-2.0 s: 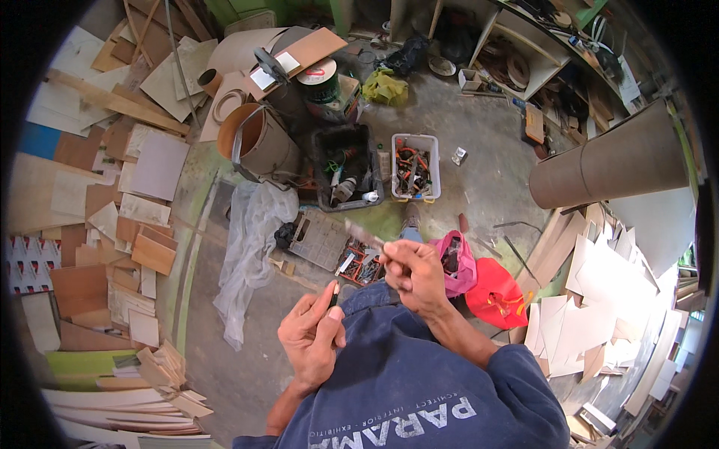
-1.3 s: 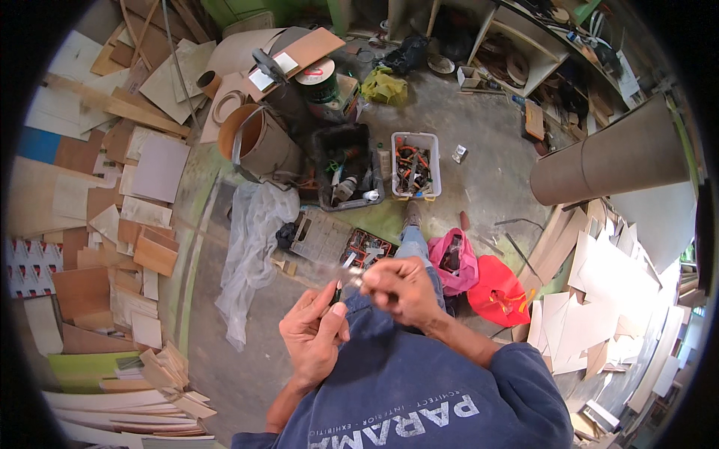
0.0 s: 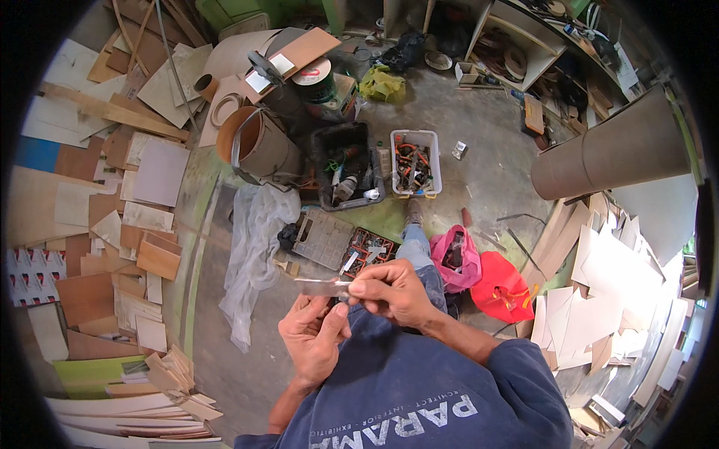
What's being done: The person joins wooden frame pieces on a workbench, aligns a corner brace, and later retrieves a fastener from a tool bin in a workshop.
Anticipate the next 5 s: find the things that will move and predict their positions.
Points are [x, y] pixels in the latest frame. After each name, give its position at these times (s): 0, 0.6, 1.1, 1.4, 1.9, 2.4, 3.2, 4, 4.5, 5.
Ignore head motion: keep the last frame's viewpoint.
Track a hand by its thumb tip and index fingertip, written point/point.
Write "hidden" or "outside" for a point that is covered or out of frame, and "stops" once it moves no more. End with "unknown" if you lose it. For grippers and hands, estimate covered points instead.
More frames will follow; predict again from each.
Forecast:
flat metal knife blade: [324, 288] [319, 291] [322, 286] [359, 228] [334, 263] [322, 291] [363, 234] [319, 290] [332, 268] [347, 245]
right hand: [360, 278]/[356, 294] [354, 282]/[351, 298] [358, 279]/[354, 292] [376, 250]/[367, 265] [368, 259]/[362, 274] [359, 278]/[356, 292] [380, 248]/[373, 261] [353, 283]/[349, 297] [361, 267]/[357, 282] [367, 253]/[363, 268]

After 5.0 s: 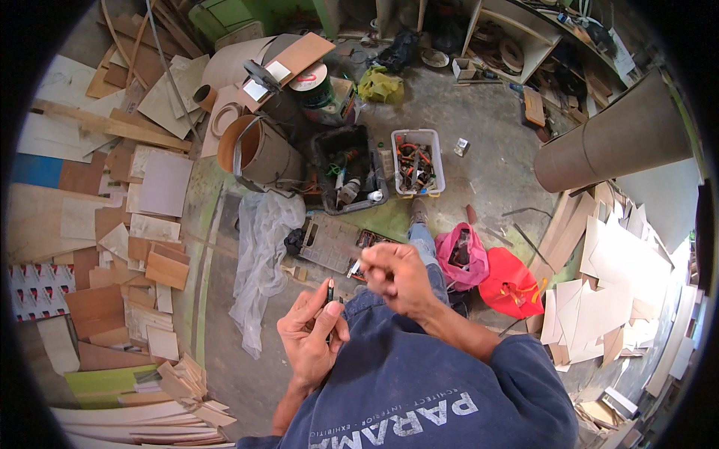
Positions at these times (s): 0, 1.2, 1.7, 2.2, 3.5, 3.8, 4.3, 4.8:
dark green pencil: [329, 301] [336, 307] [336, 315] [327, 310] [338, 315] [336, 304] [340, 315] [342, 308]
flat metal knife blade: [346, 249] [344, 251] [318, 297] [376, 213] [322, 299] [353, 248] [322, 301] [330, 292]
left hand: [336, 307]/[334, 284] [335, 310]/[340, 290] [334, 308]/[348, 302] [323, 309]/[334, 292] [333, 309]/[345, 291] stops
right hand: [366, 256]/[363, 271] [369, 252]/[365, 268] [349, 291]/[345, 303] [389, 236]/[382, 250] [354, 293]/[350, 304] [376, 258]/[370, 273] [362, 284]/[358, 299] [362, 282]/[358, 297]

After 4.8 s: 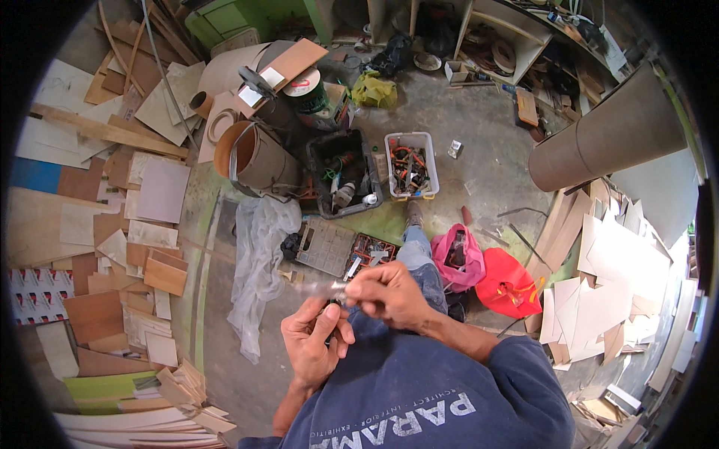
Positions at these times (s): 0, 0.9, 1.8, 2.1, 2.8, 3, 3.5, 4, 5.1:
dark green pencil: [334, 305] [329, 299] [316, 290] [313, 286] [278, 333] [253, 352] [299, 383] outside hidden
flat metal knife blade: [321, 290] [325, 260] [363, 189] [358, 185] [449, 232] [470, 326] [448, 383] hidden outside
left hand: [333, 309]/[337, 290] [334, 305]/[333, 285] [316, 285]/[315, 275] [307, 276]/[310, 268] [276, 326]/[280, 319] [244, 339]/[251, 333] [296, 373]/[300, 368] outside outside
right hand: [353, 280]/[350, 295] [355, 266]/[352, 281] [370, 188]/[369, 188] [363, 182]/[362, 183] [450, 243]/[449, 246] [472, 329]/[469, 334] [447, 388]/[445, 388] outside outside

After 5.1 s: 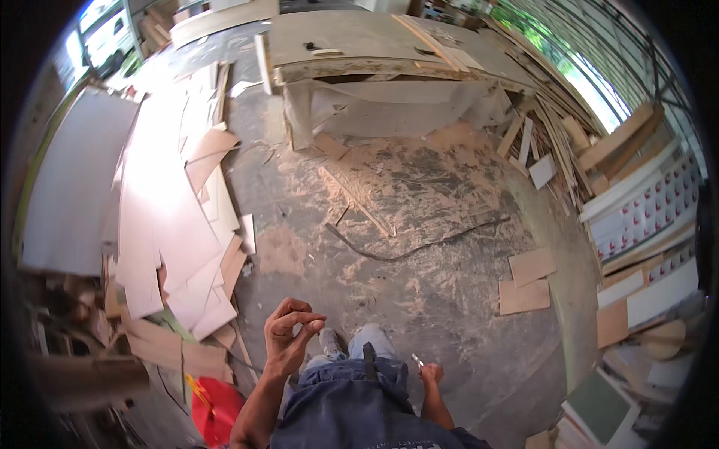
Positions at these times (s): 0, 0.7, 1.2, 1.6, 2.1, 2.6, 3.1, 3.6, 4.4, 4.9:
dark green pencil: hidden [280, 157] [232, 112] [220, 62] [201, 61] [214, 42] [247, 8] [254, 3] outside outside
flat metal knife blade: [417, 360] [351, 213] [310, 122] [279, 89] [250, 41] [251, 31] [270, 27] outside hidden hidden
left hand: [325, 324]/[323, 317] [274, 147]/[275, 155] [223, 104]/[224, 110] [212, 59]/[214, 59] [192, 60]/[193, 62] [206, 42]/[207, 43] [239, 8]/[241, 9] [248, 2]/[249, 3] outside outside
right hand: [422, 367]/[421, 370] [390, 198]/[395, 202] [306, 126]/[307, 123] [275, 92]/[274, 92] [243, 44]/[243, 45] [250, 31]/[250, 31] [265, 28]/[265, 29] [276, 1]/[276, 1] [281, 35]/[281, 37] [312, 5]/[313, 7]

